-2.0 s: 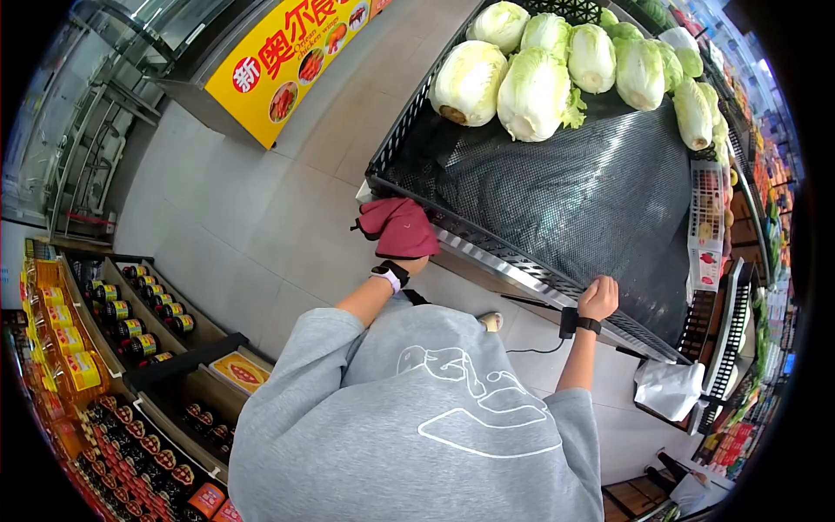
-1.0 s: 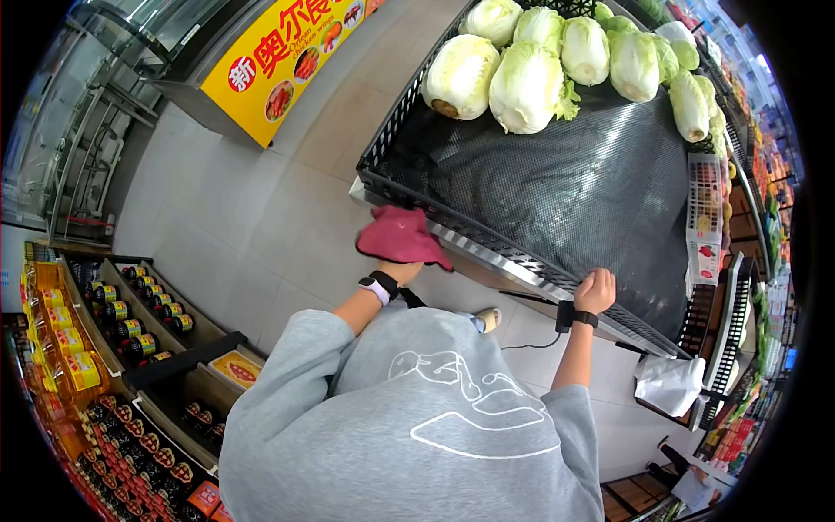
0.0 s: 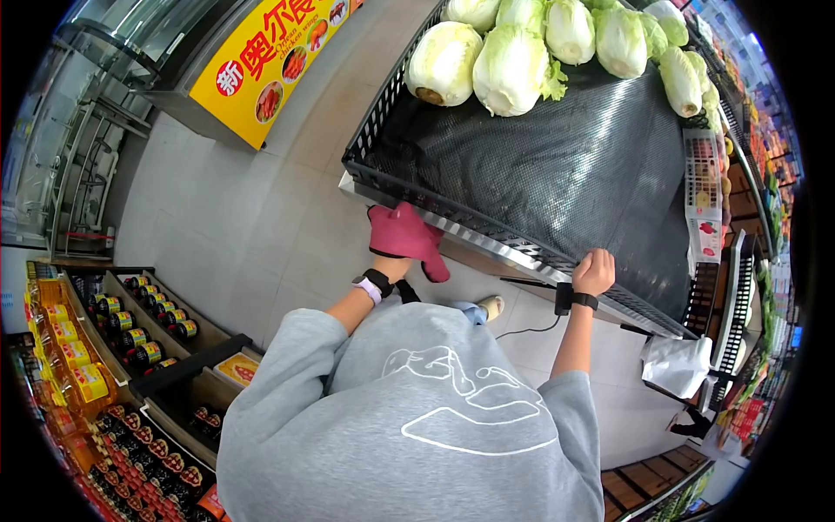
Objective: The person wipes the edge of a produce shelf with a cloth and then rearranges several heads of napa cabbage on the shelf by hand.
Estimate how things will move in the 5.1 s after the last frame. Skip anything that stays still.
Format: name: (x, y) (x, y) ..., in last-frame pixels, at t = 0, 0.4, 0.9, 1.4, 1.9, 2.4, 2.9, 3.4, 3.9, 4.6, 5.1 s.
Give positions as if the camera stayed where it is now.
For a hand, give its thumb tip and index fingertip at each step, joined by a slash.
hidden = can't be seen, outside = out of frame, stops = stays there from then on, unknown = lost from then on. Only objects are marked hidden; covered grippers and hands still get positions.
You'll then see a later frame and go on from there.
maroon and dark gray cleaning cloth: (404, 236) (395, 218) (384, 225) (359, 202) (417, 234) (519, 274) (473, 256) (506, 270) (507, 269) (483, 258) (577, 291)
left hand: (417, 246)/(416, 231) (412, 223)/(413, 207) (372, 214)/(366, 203) (393, 202)/(383, 208) (456, 251)/(451, 232) (537, 293)/(546, 277) (472, 265)/(486, 242) (518, 288)/(525, 260) (499, 283)/(508, 270) (472, 278)/(478, 264) (573, 310)/(573, 304)
right hand: (591, 250)/(591, 253) (590, 251)/(591, 254) (592, 252)/(592, 254) (591, 251)/(592, 255) (592, 250)/(592, 255) (590, 251)/(591, 261) (590, 250)/(591, 260) (591, 250)/(592, 259) (590, 252)/(592, 261) (634, 311)/(641, 307) (521, 433)/(519, 435)

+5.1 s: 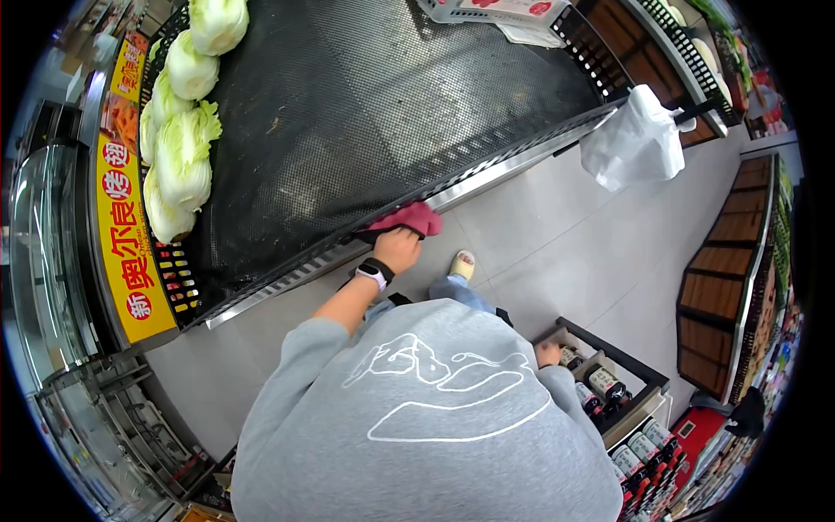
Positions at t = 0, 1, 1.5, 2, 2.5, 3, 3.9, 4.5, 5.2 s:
maroon and dark gray cleaning cloth: (407, 221) (420, 220) (500, 224) (434, 225) (489, 192) (535, 230) (508, 173) (455, 254) (399, 244)
left hand: (420, 239)/(416, 234) (409, 229)/(412, 219) (476, 239)/(485, 219) (408, 259)/(411, 248) (456, 219)/(459, 207) (523, 231)/(533, 222) (315, 262)/(320, 253) (297, 217)/(288, 215) (299, 219)/(291, 219)
right hand: (538, 342)/(539, 344) (542, 246)/(542, 243) (492, 227)/(488, 216) (433, 224)/(430, 201) (493, 192)/(486, 175) (543, 215)/(543, 205) (496, 178)/(507, 170) (463, 266)/(446, 239) (401, 233)/(395, 206)

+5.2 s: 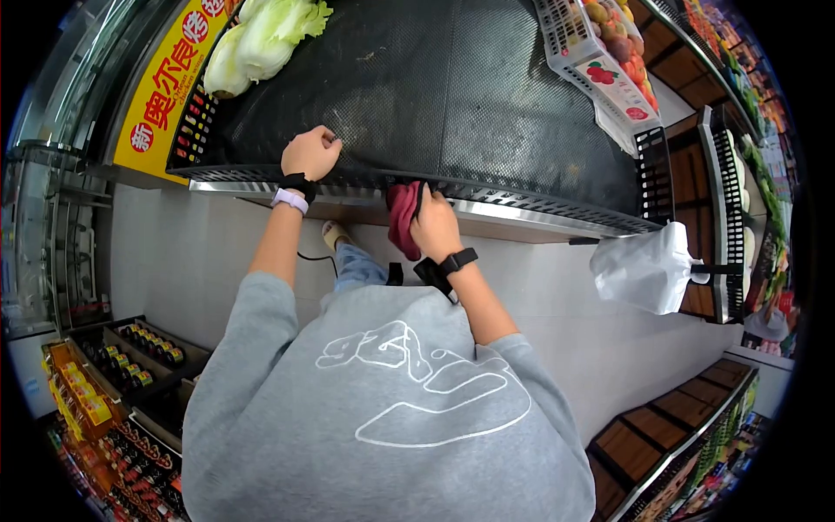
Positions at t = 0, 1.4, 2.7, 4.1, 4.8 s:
maroon and dark gray cleaning cloth: (404, 215) (439, 265) (469, 243) (517, 217) (521, 227)
left hand: (337, 139)/(330, 136) (419, 177)/(423, 182) (470, 250)/(470, 237) (399, 152)/(387, 158) (397, 152)/(387, 157)
right hand: (414, 207)/(423, 183) (446, 266)/(452, 250) (463, 260)/(478, 215) (514, 214)/(523, 214) (533, 224)/(539, 226)

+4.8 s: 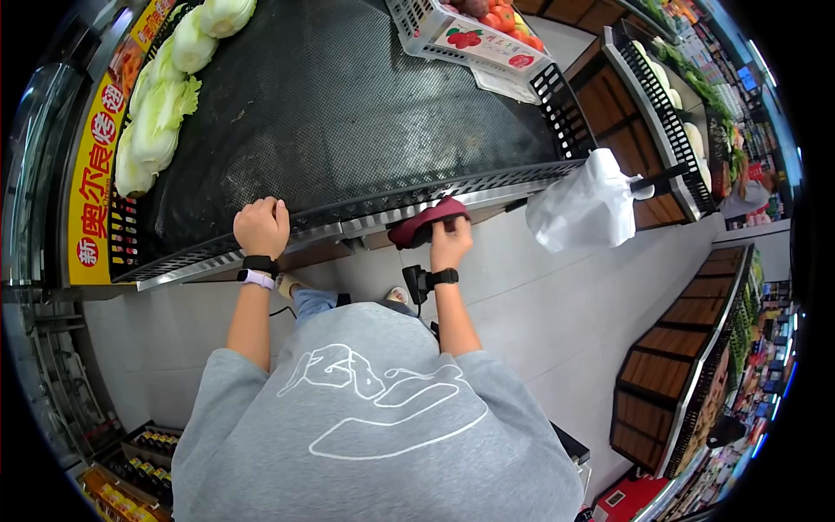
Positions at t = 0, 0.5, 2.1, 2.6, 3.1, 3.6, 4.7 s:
maroon and dark gray cleaning cloth: (428, 221) (435, 211) (463, 199) (465, 201) (484, 198) (474, 203) (529, 190)
right hand: (438, 213)/(446, 212) (440, 203)/(445, 198) (441, 203)/(454, 196) (429, 201)/(452, 188) (457, 187)/(474, 172) (446, 194)/(461, 178) (533, 189)/(535, 187)

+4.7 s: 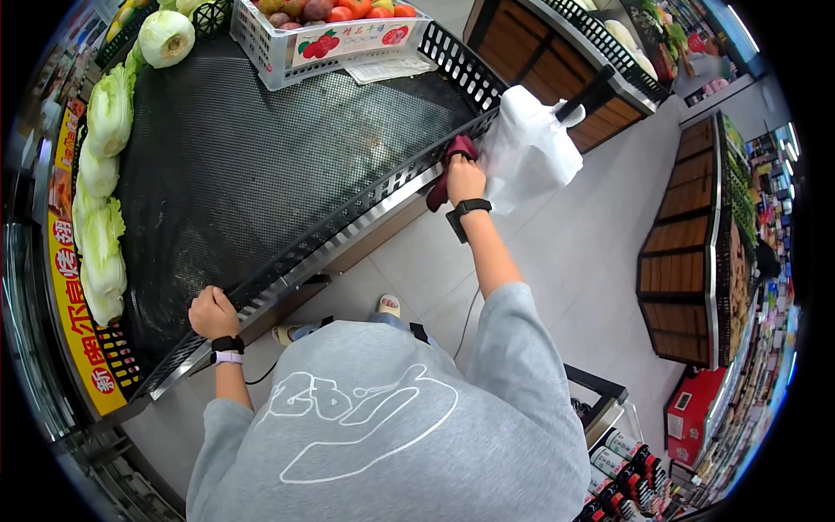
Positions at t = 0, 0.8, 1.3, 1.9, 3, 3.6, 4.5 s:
maroon and dark gray cleaning cloth: (451, 164) (453, 156) (424, 174) (446, 155) (466, 129) (422, 179) (467, 148)
right hand: (455, 161)/(457, 158) (469, 133)/(471, 124) (399, 166)/(423, 153) (434, 152)/(444, 142) (479, 119)/(491, 115) (403, 175)/(417, 173) (460, 136)/(478, 130)

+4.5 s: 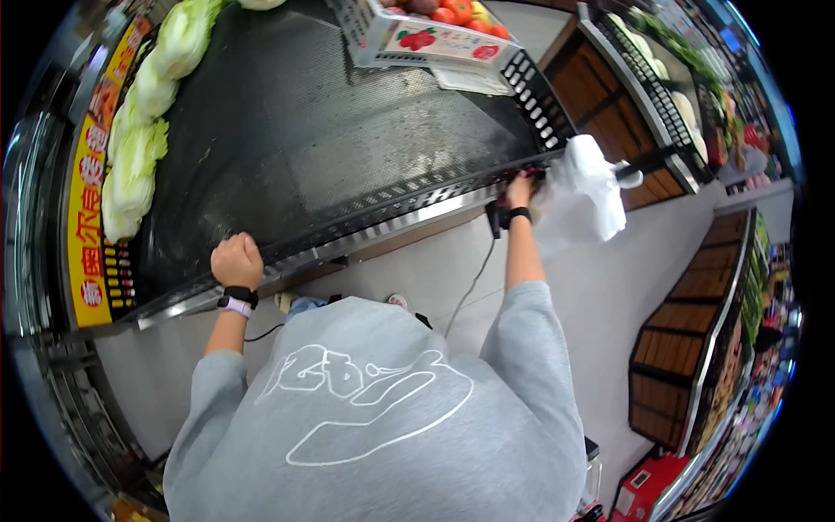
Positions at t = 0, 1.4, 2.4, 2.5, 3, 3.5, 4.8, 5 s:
maroon and dark gray cleaning cloth: (522, 179) (341, 261) (293, 301) (287, 294) (289, 274) (298, 268) (310, 272) (302, 279)
left hand: (249, 236)/(248, 242) (344, 273)/(334, 262) (272, 285)/(281, 276) (261, 275)/(269, 270) (262, 258)/(266, 259) (265, 253)/(274, 254) (279, 248)/(294, 249) (272, 262)/(287, 263)
right hand: (520, 165)/(536, 165) (350, 265)/(338, 242) (337, 278)/(328, 253) (337, 280)/(329, 256) (343, 273)/(337, 256) stops

